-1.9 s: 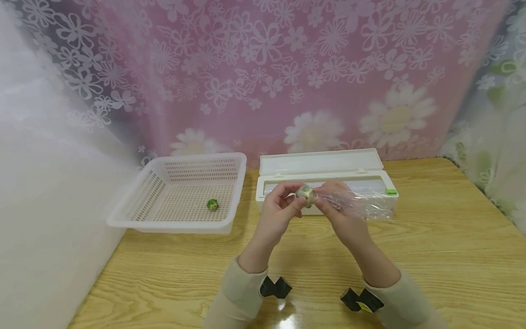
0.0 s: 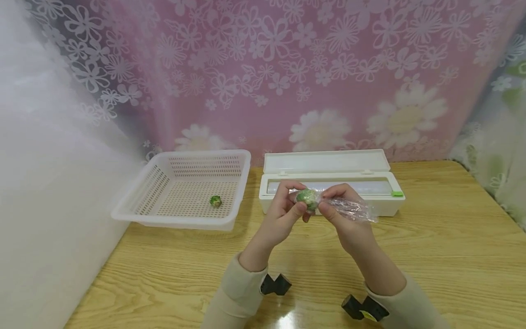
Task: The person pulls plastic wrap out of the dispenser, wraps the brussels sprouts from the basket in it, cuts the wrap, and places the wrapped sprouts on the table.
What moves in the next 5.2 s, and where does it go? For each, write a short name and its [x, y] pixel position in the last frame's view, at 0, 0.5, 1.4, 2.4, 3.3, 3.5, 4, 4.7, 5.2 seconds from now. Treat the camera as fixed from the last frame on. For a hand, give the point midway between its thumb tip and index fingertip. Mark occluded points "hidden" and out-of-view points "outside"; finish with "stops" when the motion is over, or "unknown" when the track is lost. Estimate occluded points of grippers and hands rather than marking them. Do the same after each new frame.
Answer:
left hand: [310, 195] [317, 195] [316, 190] [319, 196] [319, 197] [315, 193] [314, 193] [318, 197] [321, 197]

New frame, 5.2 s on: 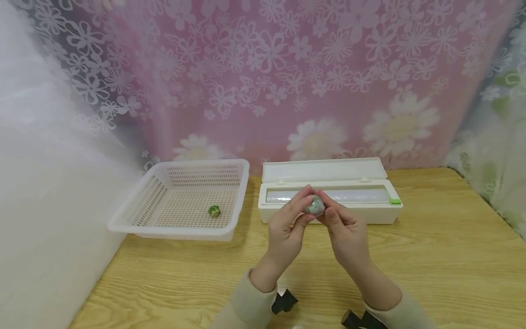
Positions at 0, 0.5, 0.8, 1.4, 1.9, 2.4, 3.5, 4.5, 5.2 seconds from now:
left hand: [320, 205] [307, 194] [310, 200] [311, 202] [310, 198] [314, 197] [318, 206] [316, 197] [312, 201]
right hand: [328, 200] [323, 199] [324, 201] [326, 199] [317, 204] [314, 204] [321, 206] [321, 197] [321, 205]

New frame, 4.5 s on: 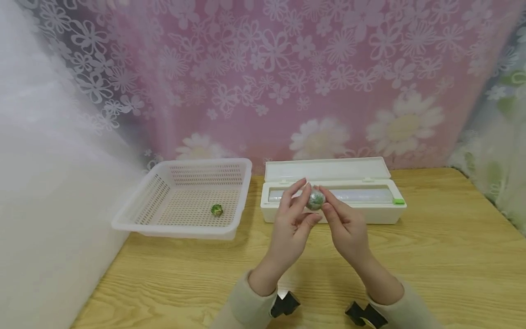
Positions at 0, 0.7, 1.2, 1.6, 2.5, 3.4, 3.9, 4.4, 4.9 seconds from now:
brussels sprout in plastic wrap: [315, 199] [315, 207] [313, 200] [312, 199] [317, 204] [320, 216] [315, 213] [314, 215] [330, 215]
left hand: [319, 197] [315, 201] [312, 196] [310, 195] [320, 197] [316, 213] [313, 209] [312, 214] [303, 219]
right hand: [325, 197] [324, 205] [323, 201] [322, 199] [321, 206] [320, 217] [322, 214] [321, 219] [334, 218]

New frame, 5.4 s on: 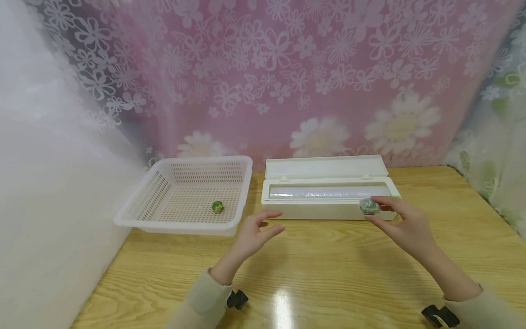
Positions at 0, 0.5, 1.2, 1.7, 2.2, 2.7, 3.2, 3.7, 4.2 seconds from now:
brussels sprout in plastic wrap: [369, 207] [403, 207] [421, 213] [416, 219] [415, 220] stops
left hand: [289, 220] [287, 220] [288, 220] [287, 222] [287, 222] [286, 218] [287, 208] [289, 197] [287, 199]
right hand: [374, 210] [406, 210] [423, 214] [418, 220] [419, 223] [419, 219] [415, 212] [389, 201] [384, 201]

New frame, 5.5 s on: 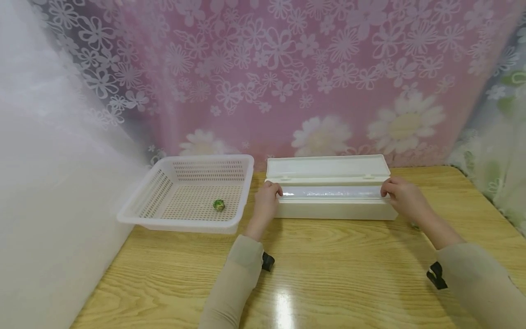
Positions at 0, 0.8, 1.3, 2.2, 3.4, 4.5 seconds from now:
clear plastic wrap sheet: [332, 193] [333, 190] [332, 188] [333, 182] [340, 175] [336, 212]
left hand: [284, 195] [287, 188] [286, 184] [280, 170] [273, 157] [268, 212]
right hand: [389, 194] [387, 189] [389, 185] [398, 170] [433, 150] [422, 246]

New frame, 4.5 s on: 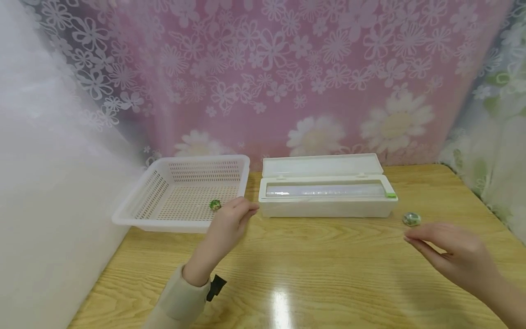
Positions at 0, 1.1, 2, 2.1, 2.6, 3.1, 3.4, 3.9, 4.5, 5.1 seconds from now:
clear plastic wrap sheet: [330, 209] [335, 235] stops
left hand: [264, 210] [280, 271] [283, 274] [282, 274] [284, 272] [282, 273] [281, 273] [281, 253] [255, 213] [231, 198]
right hand: [413, 240] [408, 282] [399, 279] [399, 276] [395, 278] [390, 272] stops

